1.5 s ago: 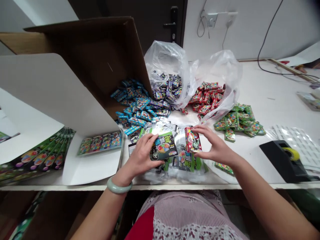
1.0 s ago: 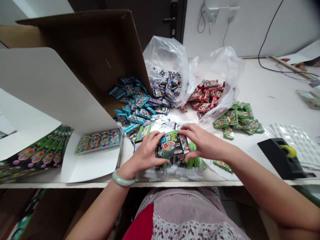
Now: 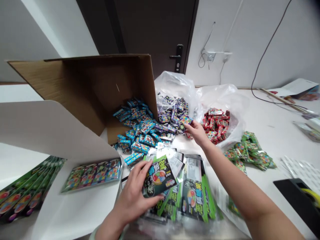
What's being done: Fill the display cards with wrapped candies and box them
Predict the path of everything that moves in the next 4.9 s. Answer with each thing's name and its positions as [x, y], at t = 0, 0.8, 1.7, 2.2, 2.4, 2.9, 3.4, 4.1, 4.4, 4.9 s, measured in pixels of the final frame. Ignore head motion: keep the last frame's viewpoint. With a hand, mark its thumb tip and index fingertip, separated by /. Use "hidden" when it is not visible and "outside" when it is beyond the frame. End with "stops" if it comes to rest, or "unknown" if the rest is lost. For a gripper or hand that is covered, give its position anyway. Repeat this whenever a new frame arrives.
black and green display pouch: [158, 177] [168, 189] [183, 196] [172, 191] [165, 188] [160, 182] [156, 183] [165, 188] [176, 189] [175, 193]
purple wrapped candy: [186, 122] [210, 170] [211, 200] hidden hidden hidden hidden hidden hidden hidden
purple wrapped candy: hidden hidden hidden hidden hidden [162, 130] [183, 144] [199, 184] [203, 190] [199, 192]
left hand: [157, 192]/[152, 162] [170, 206]/[165, 173] [181, 218]/[180, 177] [174, 217]/[167, 174] [169, 212]/[162, 172] [159, 201]/[154, 168] [157, 195]/[152, 166] [162, 206]/[162, 171] [175, 211]/[173, 171] [172, 215]/[174, 175]
right hand: [184, 124]/[184, 122] [205, 173]/[205, 162] [218, 216]/[203, 187] [194, 197]/[187, 175] [183, 197]/[173, 179] [165, 135]/[162, 129] [188, 142]/[183, 139] [205, 193]/[193, 167] [209, 209]/[192, 178] [208, 205]/[193, 183]

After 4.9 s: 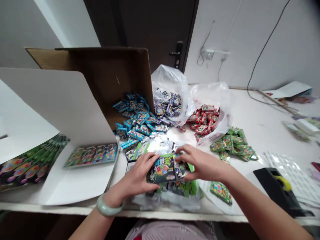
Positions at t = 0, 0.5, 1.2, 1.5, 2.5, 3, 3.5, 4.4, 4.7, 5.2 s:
black and green display pouch: [162, 169] [162, 165] [164, 170] [162, 173] [152, 163] [151, 161] [115, 167] [129, 164] [129, 163] [146, 158]
purple wrapped candy: [181, 168] [190, 153] [184, 169] [181, 170] hidden hidden [115, 149] [123, 140] [123, 139] [162, 153]
left hand: [158, 187]/[162, 154] [161, 184]/[162, 152] [164, 193]/[163, 156] [161, 195]/[163, 158] [152, 180]/[148, 150] [150, 176]/[147, 149] [112, 179]/[130, 151] [107, 155]/[134, 148] [108, 154]/[135, 148] [148, 183]/[148, 146]
right hand: [186, 178]/[177, 161] [187, 168]/[182, 152] [186, 182]/[178, 164] [181, 181]/[173, 159] [164, 150]/[164, 141] [165, 154]/[164, 141] [175, 156]/[171, 147] [163, 180]/[160, 176] [163, 181]/[160, 177] [182, 161]/[179, 157]

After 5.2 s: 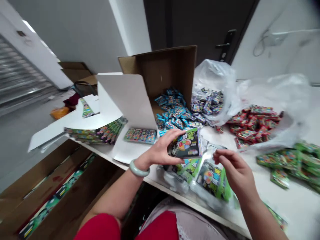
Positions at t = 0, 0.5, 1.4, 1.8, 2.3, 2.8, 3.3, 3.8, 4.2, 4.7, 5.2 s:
black and green display pouch: [184, 144] [193, 150] [188, 142] [183, 134] [165, 129] [157, 132] [177, 146] [186, 153] [190, 155] [189, 156] [195, 162]
purple wrapped candy: [199, 143] [201, 145] [202, 147] [204, 142] [209, 116] hidden hidden hidden hidden hidden hidden
blue wrapped candy: hidden hidden hidden hidden hidden [195, 120] [222, 141] [215, 155] [214, 156] [216, 160] [218, 168]
left hand: [184, 164]/[186, 134] [187, 158]/[197, 141] [184, 151]/[196, 137] [179, 142]/[192, 129] [168, 140]/[165, 120] [159, 143]/[157, 122] [175, 159]/[177, 135] [184, 168]/[189, 144] [185, 173]/[190, 143] [187, 178]/[191, 144] [190, 175]/[200, 150]
right hand: [219, 156]/[216, 153] [207, 156]/[206, 155] [199, 147]/[199, 146] [207, 144]/[207, 146] [205, 119]/[206, 116] [194, 119]/[195, 120] [225, 151]/[225, 147] [215, 171]/[214, 148] [214, 166]/[211, 145] [217, 171]/[213, 148] [221, 178]/[212, 155]

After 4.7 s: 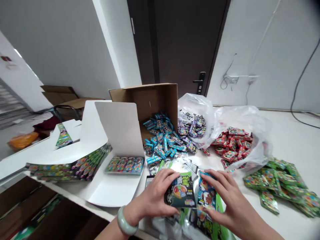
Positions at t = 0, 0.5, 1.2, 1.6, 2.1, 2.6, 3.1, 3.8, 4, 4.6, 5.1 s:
black and green display pouch: [179, 191] [186, 198] [182, 191] [188, 199] [197, 205] outside outside outside outside outside [202, 237]
blue wrapped candy: [206, 192] [209, 203] [216, 188] [209, 204] [206, 206] [204, 207] [201, 207] [198, 214] [199, 214] [200, 208] hidden
left hand: [179, 221]/[180, 176] [182, 217]/[190, 182] [181, 213]/[184, 176] [185, 224]/[189, 184] [195, 202]/[188, 178] [192, 208]/[193, 204] [195, 207]/[193, 208] [190, 209]/[191, 215] [191, 218]/[192, 216] [193, 211]/[193, 208] [194, 203]/[193, 202]
right hand: [209, 206]/[202, 179] [214, 217]/[202, 187] [213, 201]/[211, 177] [203, 227]/[196, 186] [211, 200]/[214, 181] [217, 218]/[217, 219] [207, 214]/[210, 214] [209, 218]/[208, 221] [211, 217]/[208, 218] [212, 219]/[208, 213] [275, 221]/[269, 217]

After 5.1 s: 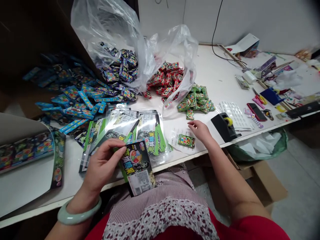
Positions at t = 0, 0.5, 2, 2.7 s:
black and green display pouch: [137, 167] [139, 165] [36, 184] [5, 158]
left hand: [126, 147]/[125, 147] [127, 147]/[126, 146] outside/[18, 180] [19, 166]/[36, 150]
right hand: [189, 126]/[187, 125] [193, 133]/[194, 135] [135, 138]/[138, 139] [106, 111]/[95, 111]

